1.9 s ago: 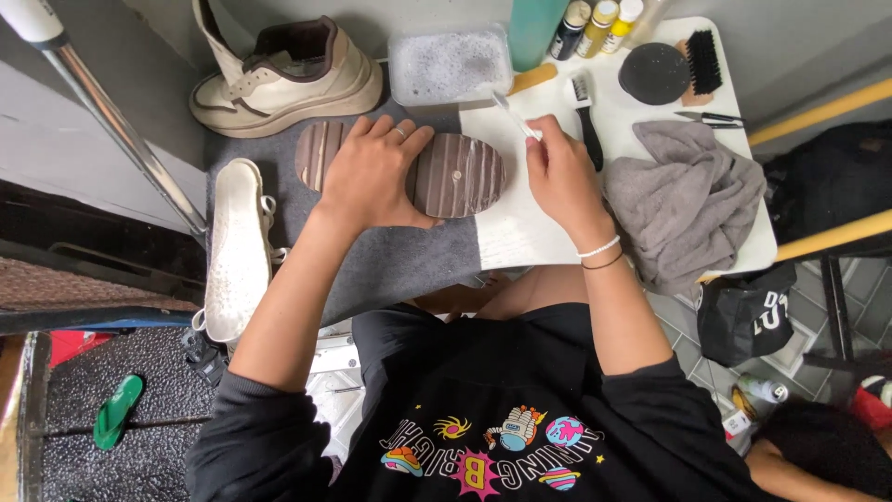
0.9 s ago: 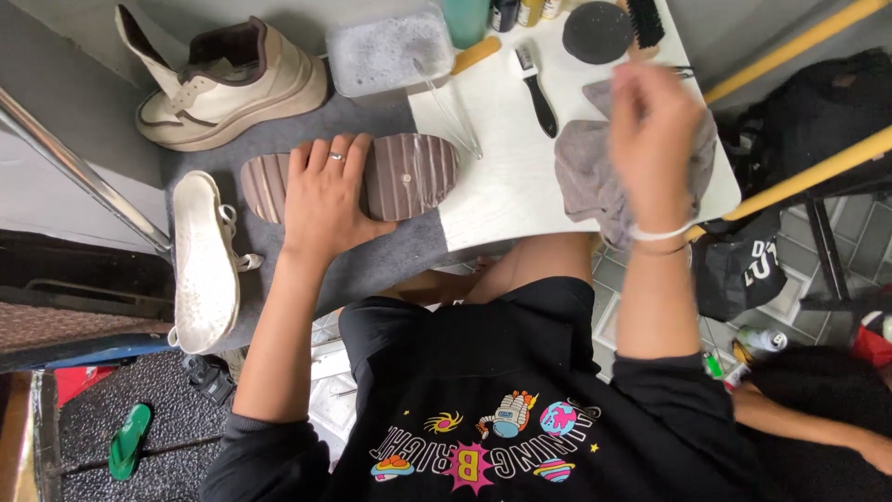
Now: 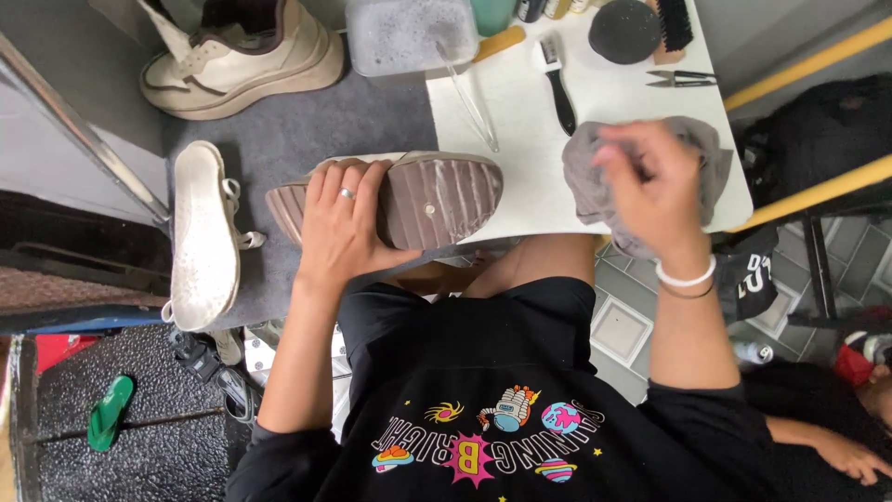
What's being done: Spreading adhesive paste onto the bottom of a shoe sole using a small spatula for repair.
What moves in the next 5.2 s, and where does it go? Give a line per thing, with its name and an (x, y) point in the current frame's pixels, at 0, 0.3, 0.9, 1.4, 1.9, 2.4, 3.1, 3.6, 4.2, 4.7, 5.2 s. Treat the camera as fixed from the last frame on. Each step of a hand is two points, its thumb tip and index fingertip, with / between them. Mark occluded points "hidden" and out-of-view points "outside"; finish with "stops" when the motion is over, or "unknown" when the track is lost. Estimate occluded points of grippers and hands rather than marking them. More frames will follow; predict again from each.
sneaker with brown ridged sole: (386, 204) (380, 218) (377, 216) (378, 214) (372, 216) (366, 214) (366, 216) (369, 217) (370, 208) (378, 211) (379, 212)
crumpled gray towel: (634, 179) (652, 177) (632, 180) (633, 178) (629, 182) (627, 184) (627, 181) (625, 181) (626, 184) (631, 186) (639, 189)
left hand: (434, 245)/(384, 164) (425, 265)/(364, 191) (419, 261)/(359, 182) (421, 260)/(359, 183) (418, 258)/(351, 184) (410, 260)/(336, 184) (417, 261)/(346, 190) (417, 257)/(349, 189) (418, 258)/(351, 176) (429, 257)/(368, 178) (431, 257)/(373, 179)
right hand: (604, 147)/(602, 136) (515, 187)/(501, 179) (489, 222)/(478, 214) (483, 225)/(472, 217) (477, 229)/(465, 223) (462, 232)/(462, 240) (464, 205)/(457, 197) (452, 211)/(445, 200) (467, 206)/(462, 205) (459, 189)/(450, 181) (475, 184)/(467, 172)

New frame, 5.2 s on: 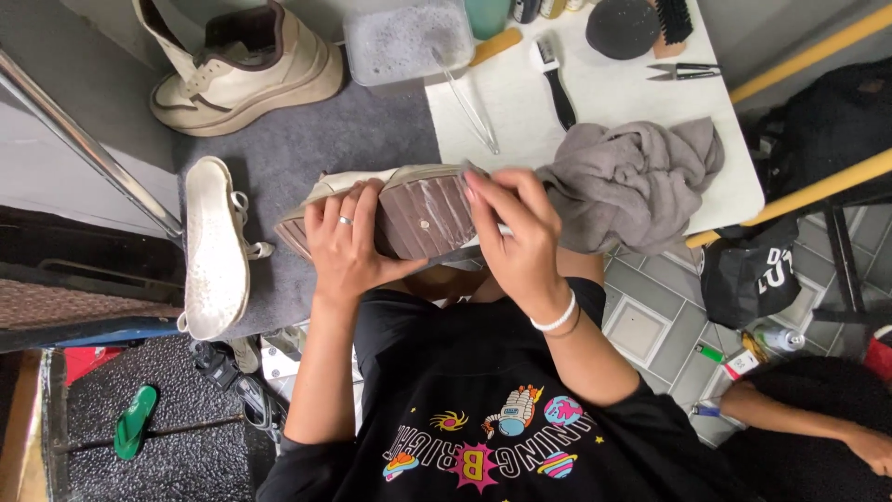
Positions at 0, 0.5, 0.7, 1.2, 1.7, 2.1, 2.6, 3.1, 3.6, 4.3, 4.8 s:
sneaker with brown ridged sole: (382, 216) (383, 208) (385, 207) (387, 201) (389, 197) (391, 196) (391, 191) (389, 190) (390, 191) (396, 200) (396, 196)
left hand: (434, 259)/(375, 184) (437, 247)/(370, 178) (435, 250)/(373, 176) (443, 236)/(379, 171) (441, 235)/(380, 168) (443, 234)/(384, 167) (445, 226)/(379, 161) (444, 219)/(380, 157) (450, 222)/(388, 157) (442, 228)/(410, 157) (455, 225)/(410, 155)
right hand: (473, 184)/(465, 173) (455, 185)/(447, 174) (464, 217)/(459, 212) (474, 214)/(469, 205) (481, 200)/(473, 197) (470, 171)/(461, 168) (496, 193)/(490, 186) (484, 197)/(479, 188) (467, 199)/(464, 199) (476, 205)/(473, 202) (467, 183)/(467, 193)

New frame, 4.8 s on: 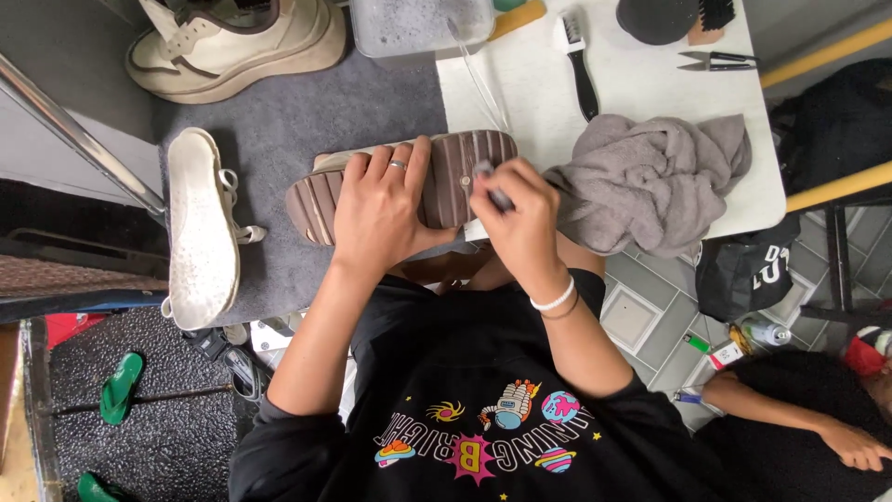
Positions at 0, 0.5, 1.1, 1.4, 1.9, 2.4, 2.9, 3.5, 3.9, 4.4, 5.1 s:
right hand: (481, 176)/(480, 187) (481, 141)/(486, 135) (480, 122)/(484, 125) (482, 159)/(491, 163) (494, 149)/(503, 156) (492, 142)/(502, 148) (500, 195)/(508, 199) (484, 199)/(493, 200) (482, 207)/(490, 209) (466, 185)/(471, 187) (472, 207)/(479, 211)

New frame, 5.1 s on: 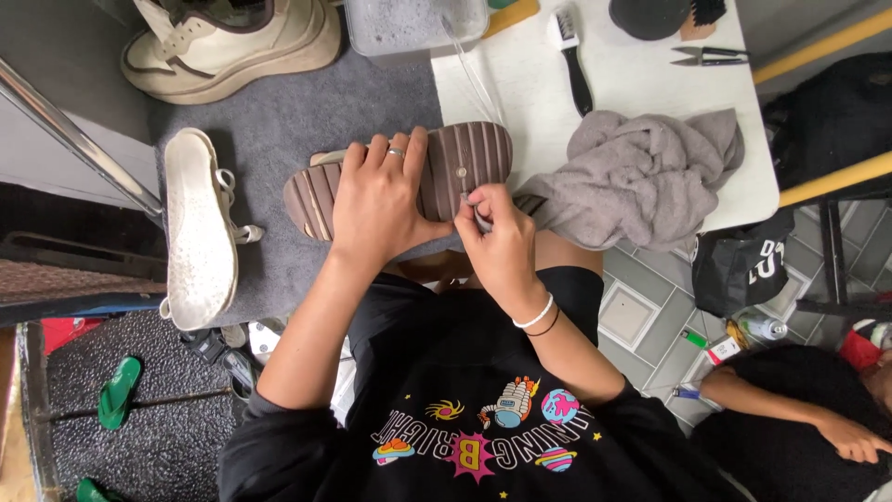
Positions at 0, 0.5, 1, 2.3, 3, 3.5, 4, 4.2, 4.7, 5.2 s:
right hand: (468, 202)/(475, 206) (470, 213)/(481, 216) (468, 214)/(478, 218) (469, 144)/(479, 148) (477, 192)/(488, 192) (464, 196)/(473, 198) (465, 191)/(476, 194) (466, 199)/(476, 201) (487, 148)/(499, 148) (514, 180)/(523, 182)

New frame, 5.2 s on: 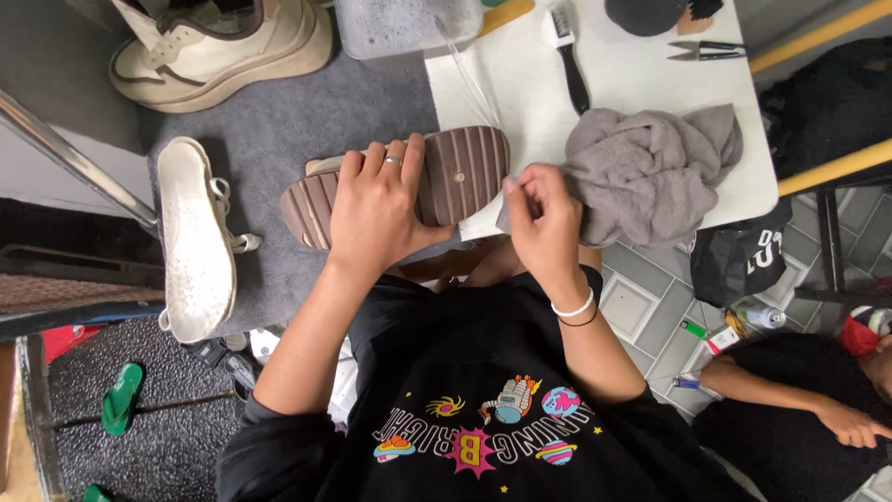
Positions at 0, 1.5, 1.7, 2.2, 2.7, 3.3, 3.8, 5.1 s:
sneaker with brown ridged sole: (396, 185) (422, 189) (419, 204) (407, 190) (392, 183) (381, 170) (323, 151) (341, 121)
clear plastic toothbrush: (467, 75) (467, 75) (467, 75) (467, 75) (467, 75) (467, 75) (467, 75) (454, 37)
crumpled gray towel: (647, 173) (639, 171) (649, 166) (668, 166) (684, 162) stops
left hand: (459, 219)/(415, 141) (454, 266)/(350, 195) (455, 273)/(347, 221) (470, 268)/(337, 220) (474, 250)/(343, 205) (262, 293)/(246, 147) (148, 144)/(245, 70) (208, 115)/(240, 47)
right hand: (510, 185)/(520, 187) (568, 236)/(588, 209) (630, 209)/(649, 199) (719, 162)/(736, 126) (408, 307)/(444, 229) (417, 273)/(460, 170) (390, 218)/(403, 124) (475, 65)/(472, 45)

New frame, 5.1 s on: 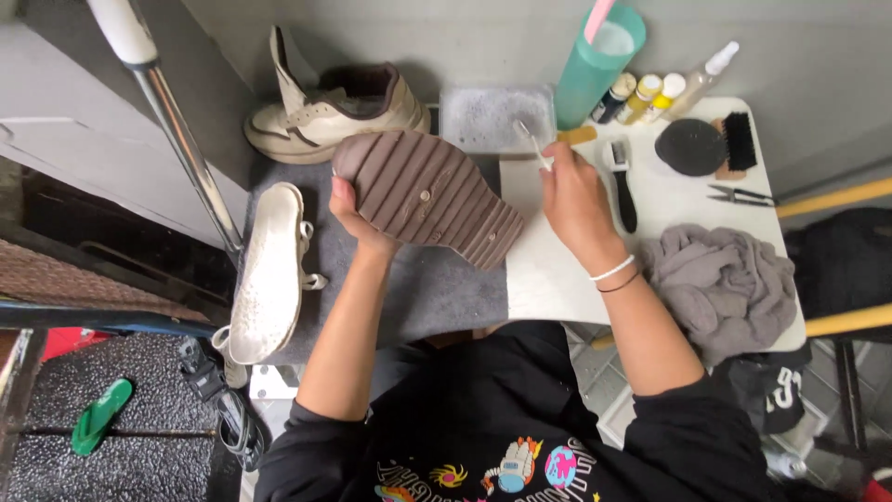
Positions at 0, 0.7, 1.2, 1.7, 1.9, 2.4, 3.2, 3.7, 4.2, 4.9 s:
sneaker with brown ridged sole: (425, 195) (428, 168) (430, 163) (423, 158) stops
clear plastic toothbrush: (538, 151) (542, 124) (533, 93) (472, 143) (476, 138) (465, 148) (455, 167) (468, 150) (460, 166) (469, 151)
left hand: (323, 172)/(361, 126) (345, 117)/(382, 86) (333, 146)/(366, 105) (331, 144)/(364, 102) (331, 147)/(362, 105) (334, 148)/(360, 107) (327, 142)/(359, 103) (332, 140)/(368, 101) stops
right hand: (547, 173)/(548, 157) (549, 134)/(538, 130) (549, 108)/(533, 93) (490, 151)/(470, 139) (496, 143)/(476, 134) (493, 156)/(474, 149) (476, 172)/(465, 181) (490, 159)/(477, 155) (480, 172)/(464, 172) (486, 160)/(467, 153)

